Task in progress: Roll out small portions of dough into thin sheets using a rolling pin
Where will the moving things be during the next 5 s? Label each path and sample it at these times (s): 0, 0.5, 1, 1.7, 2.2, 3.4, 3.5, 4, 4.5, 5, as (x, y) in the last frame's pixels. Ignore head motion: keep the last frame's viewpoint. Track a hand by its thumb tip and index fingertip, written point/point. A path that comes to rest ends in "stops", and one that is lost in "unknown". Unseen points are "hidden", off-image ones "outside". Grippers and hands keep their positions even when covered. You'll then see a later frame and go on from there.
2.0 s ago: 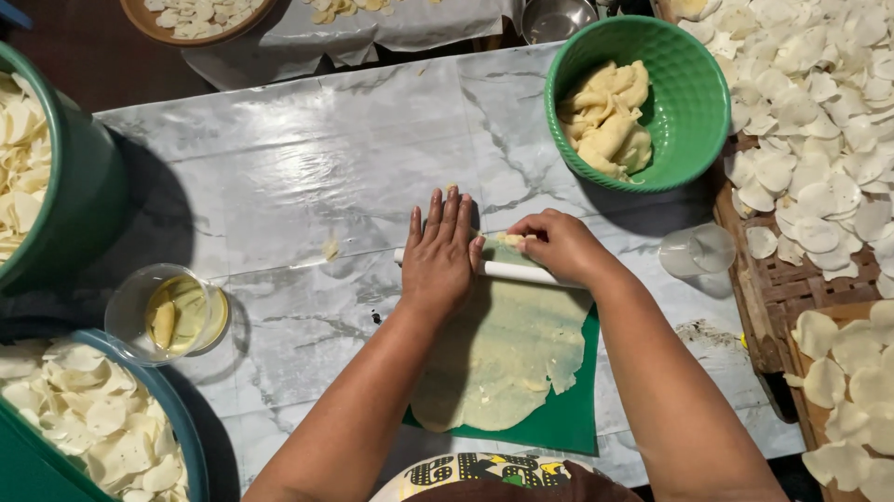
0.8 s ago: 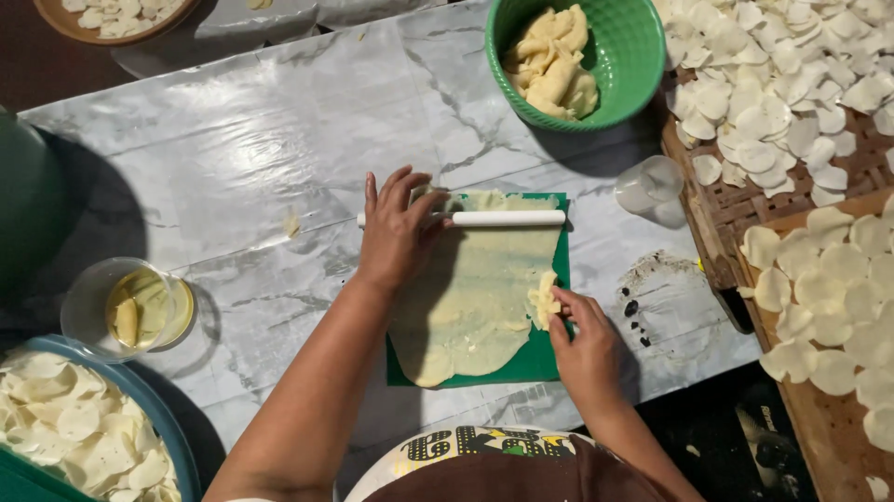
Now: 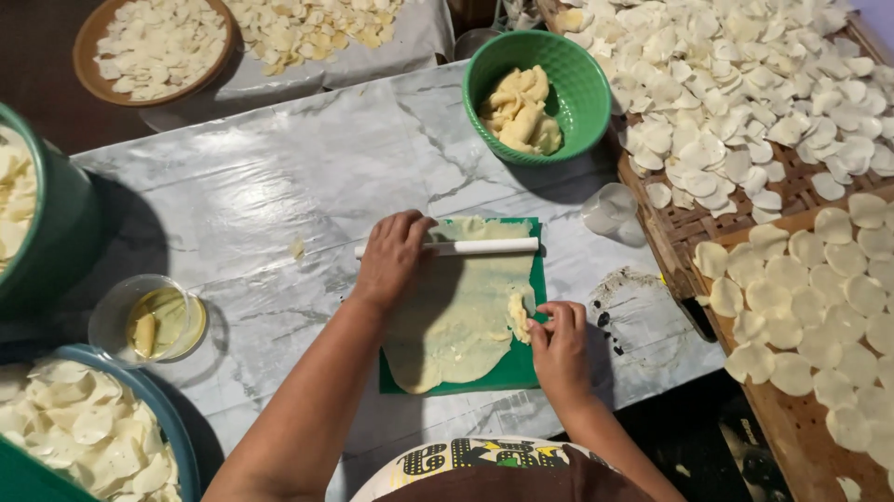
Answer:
white rolling pin: (447, 248) (438, 209) (436, 200) (421, 215) (450, 230) (483, 295) (484, 297) (487, 292) (492, 296) (496, 286)
left hand: (437, 248)/(433, 220) (410, 222)/(416, 206) (389, 213)/(395, 200) (374, 228)/(363, 205) (376, 271)/(391, 244) (463, 274)/(450, 237) (466, 279)/(451, 239) (470, 269)/(455, 231) (474, 281)/(462, 245) (472, 277)/(458, 236)
right hand: (534, 323)/(539, 313) (576, 319)/(570, 305) (614, 326)/(602, 314) (591, 321)/(578, 310) (629, 310)/(623, 291) (529, 294)/(550, 256) (529, 303)/(547, 262) (527, 293)/(543, 252) (529, 307)/(535, 273) (529, 302)/(538, 264)

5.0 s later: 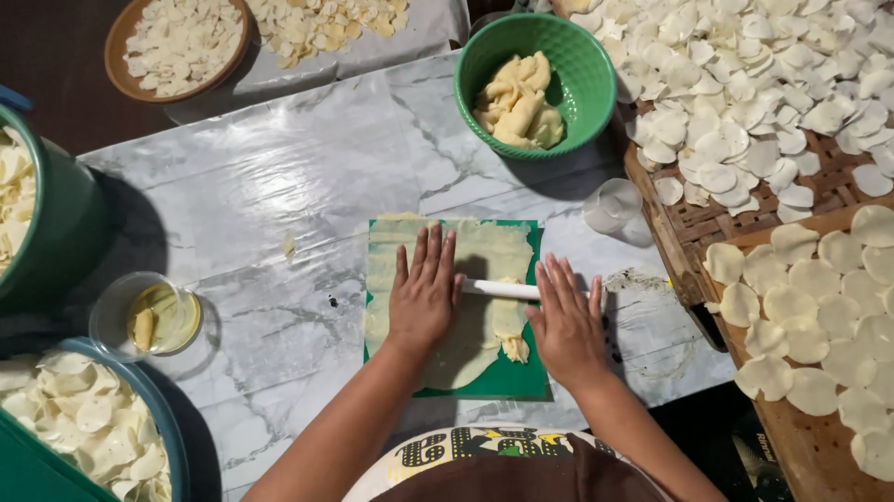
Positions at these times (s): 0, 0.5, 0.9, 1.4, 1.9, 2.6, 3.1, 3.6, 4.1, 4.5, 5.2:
white rolling pin: (489, 287) (491, 258) (489, 250) (473, 234) (503, 312) (492, 322) (495, 322) (496, 334) (498, 336) (508, 305) (497, 327)
left hand: (464, 276)/(451, 233) (466, 247)/(451, 205) (475, 312)/(449, 264) (459, 309)/(436, 258) (438, 298)/(434, 268) (471, 298)/(450, 251) (472, 298)/(461, 252) (469, 305)/(463, 263) (470, 310)/(464, 265) (479, 271)/(476, 224) (467, 306)/(459, 260)
right hand: (524, 306)/(535, 265) (523, 269)/(538, 229) (478, 291)/(489, 238) (535, 251)/(523, 228) (563, 336)/(548, 313) (542, 338)/(532, 312) (536, 349)/(546, 309) (536, 357)/(554, 321) (541, 359)/(547, 347) (551, 326)/(560, 300) (533, 339)/(553, 302)

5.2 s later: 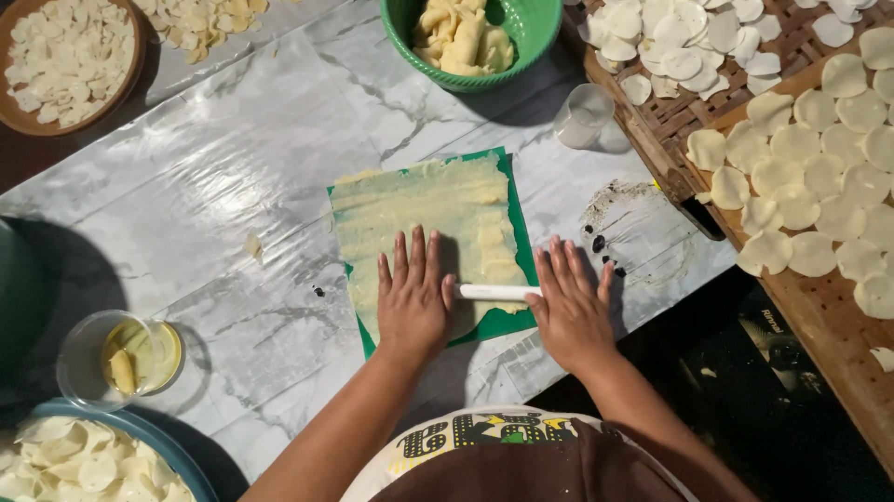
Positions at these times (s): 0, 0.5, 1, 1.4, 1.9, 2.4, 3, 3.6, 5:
white rolling pin: (489, 291) (491, 279) (491, 266) (495, 245) (498, 229) (495, 221) (496, 192) (501, 215) (490, 186)
left hand: (453, 278)/(433, 233) (457, 252)/(435, 208) (451, 217)/(430, 175) (462, 187)/(436, 148) (458, 197)/(435, 157) (443, 203)/(420, 164) (436, 158)/(411, 118) (443, 210)/(413, 164) (420, 141)/(390, 111)
right hand: (528, 294)/(538, 252) (520, 267)/(535, 222) (513, 242)/(529, 199) (502, 210)/(522, 165) (492, 232)/(513, 184) (484, 250)/(502, 195) (477, 208)/(500, 153) (491, 259)/(505, 200) (477, 81)/(453, 84)

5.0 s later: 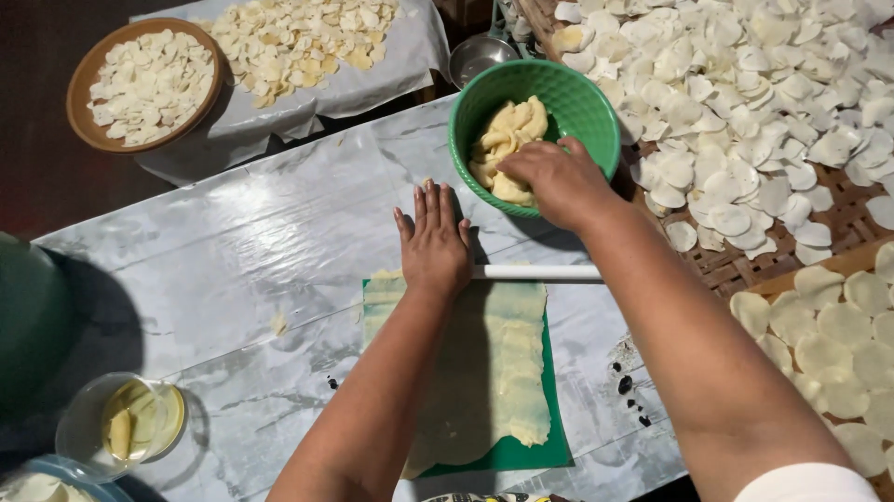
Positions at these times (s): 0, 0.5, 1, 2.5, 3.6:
white rolling pin: (525, 272) (517, 270) (512, 268) (524, 313) (520, 345)
small oblong piece of dough: hidden hidden (491, 155) (546, 349) (546, 349)
left hand: (467, 219)/(444, 186) (467, 215)/(442, 182) (466, 213)/(444, 181) (474, 311)/(463, 261) (494, 341)/(485, 295)
right hand: (531, 176)/(507, 173) (529, 155)/(518, 143) (505, 161)/(496, 150) (586, 324)/(571, 306) (575, 360)/(574, 325)

